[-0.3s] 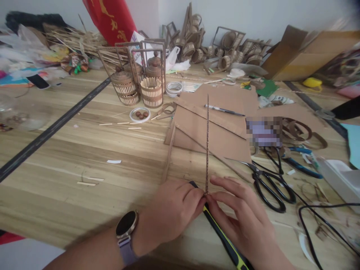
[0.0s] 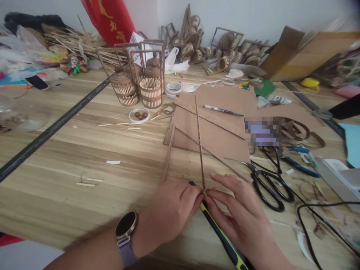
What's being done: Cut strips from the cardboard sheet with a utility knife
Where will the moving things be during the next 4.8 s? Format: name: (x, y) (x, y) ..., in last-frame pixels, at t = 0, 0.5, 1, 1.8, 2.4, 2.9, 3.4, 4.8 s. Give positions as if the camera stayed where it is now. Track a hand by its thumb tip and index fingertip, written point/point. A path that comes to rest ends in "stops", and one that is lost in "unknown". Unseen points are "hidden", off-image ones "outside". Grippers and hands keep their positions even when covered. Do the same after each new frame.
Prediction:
partly peeled cardboard strip: (201, 156) (195, 162) (205, 165) (209, 165) (203, 167) (196, 170) (210, 166) (215, 163)
left hand: (202, 196)/(199, 197) (204, 198)/(200, 202) (203, 198)/(199, 202) (202, 194)/(201, 205) (208, 206)/(207, 209) (212, 209)/(205, 205) (200, 199)/(200, 210) (204, 197)/(195, 209)

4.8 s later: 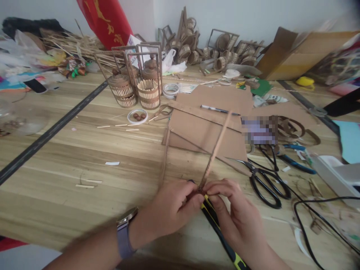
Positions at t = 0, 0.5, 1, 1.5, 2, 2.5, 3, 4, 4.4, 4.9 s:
partly peeled cardboard strip: (212, 161) (208, 163) (202, 170) (188, 151) (192, 152) (199, 152) (205, 151) (204, 153) (206, 152) (215, 156)
black and yellow utility knife: (219, 232) (219, 232) (219, 232) (219, 232) (234, 203) (223, 204) (222, 205) (221, 203) (223, 204) (226, 206)
left hand: (202, 195)/(193, 208) (204, 196)/(200, 215) (205, 202)/(199, 213) (189, 175)/(189, 192) (189, 177)/(187, 192) (193, 183)/(190, 200) (198, 187)/(196, 202) (198, 190)/(198, 204) (198, 190)/(199, 203) (200, 195)/(201, 206)
right hand: (212, 193)/(208, 198) (214, 193)/(208, 196) (218, 195)/(215, 197) (204, 206)/(206, 192) (217, 192)/(214, 178) (211, 200)/(204, 170) (212, 199)/(195, 175) (214, 193)/(201, 191) (214, 199)/(198, 178) (213, 202)/(198, 180)

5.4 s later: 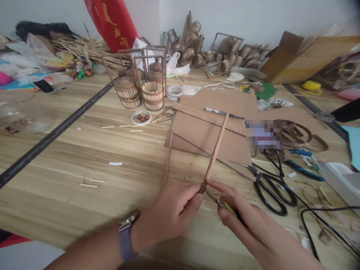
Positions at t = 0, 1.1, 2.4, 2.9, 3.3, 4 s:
partly peeled cardboard strip: (214, 157) (205, 155) (228, 188) (231, 191) (236, 190) (216, 164)
black and yellow utility knife: (231, 211) (227, 205) (224, 207) stops
left hand: (202, 195)/(203, 207) (199, 185)/(201, 197) unknown
right hand: (218, 208)/(202, 183) (219, 198)/(207, 180) (224, 181)/(218, 192) (229, 182)/(221, 193) (233, 182)/(222, 194) (217, 199)/(214, 185)

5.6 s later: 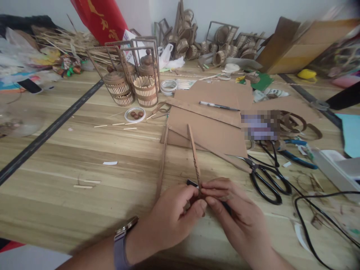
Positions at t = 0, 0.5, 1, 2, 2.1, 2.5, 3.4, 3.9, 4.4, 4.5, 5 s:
partly peeled cardboard strip: (196, 168) (205, 163) (207, 163) (205, 167) (203, 168) (200, 170) (201, 175) (205, 177) (200, 178) (199, 177) (204, 175)
left hand: (202, 198)/(201, 211) (198, 197)/(200, 217) (201, 195)/(200, 212) (200, 196)/(196, 213) (199, 195)/(196, 211) (202, 199)/(202, 206) (212, 208)/(202, 217) (207, 208)/(201, 229) (207, 207)/(201, 222) (207, 204)/(201, 215) (201, 202)/(197, 219)
right hand: (207, 196)/(201, 196) (207, 194)/(202, 198) (208, 194)/(203, 195) (207, 193)/(203, 188) (207, 194)/(203, 190) (210, 194)/(206, 197) (212, 197)/(209, 201) (216, 198)/(213, 205) (215, 196)/(214, 209) (213, 197)/(211, 205) (213, 193)/(210, 205)

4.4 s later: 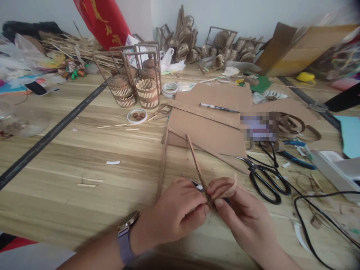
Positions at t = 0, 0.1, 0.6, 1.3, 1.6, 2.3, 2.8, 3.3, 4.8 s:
partly peeled cardboard strip: (200, 177) (200, 176) (204, 174) (212, 169) (206, 173) (208, 169) (207, 164) (204, 177) (205, 177)
left hand: (207, 204)/(201, 219) (208, 201)/(201, 213) (201, 200)/(198, 216) (203, 198)/(199, 218) (201, 197)/(199, 217) (202, 198)/(202, 219) (204, 193)/(204, 206) (203, 204)/(202, 219) (198, 206)/(192, 214)
right hand: (215, 194)/(214, 206) (213, 195)/(211, 202) (213, 191)/(211, 202) (210, 195)/(207, 200) (212, 191)/(210, 197) (218, 194)/(212, 200) (213, 198)/(208, 204) (225, 187)/(214, 191) (206, 195)/(199, 200)

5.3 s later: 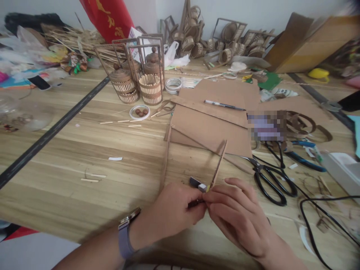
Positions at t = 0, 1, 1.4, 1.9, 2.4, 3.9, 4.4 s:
partly peeled cardboard strip: (214, 177) (213, 176) (215, 174) (214, 176) (216, 176) (230, 181) (227, 146)
left hand: (203, 205)/(200, 216) (203, 203)/(198, 214) (202, 201)/(203, 207) (202, 207)/(201, 219) (204, 210)/(206, 221) (242, 182)/(236, 200) (218, 176)/(216, 185)
right hand: (212, 203)/(204, 207) (212, 197)/(203, 200) (213, 195)/(204, 195) (215, 205)/(200, 202) (215, 201)/(206, 200) (245, 144)/(241, 171) (234, 174)/(219, 177)

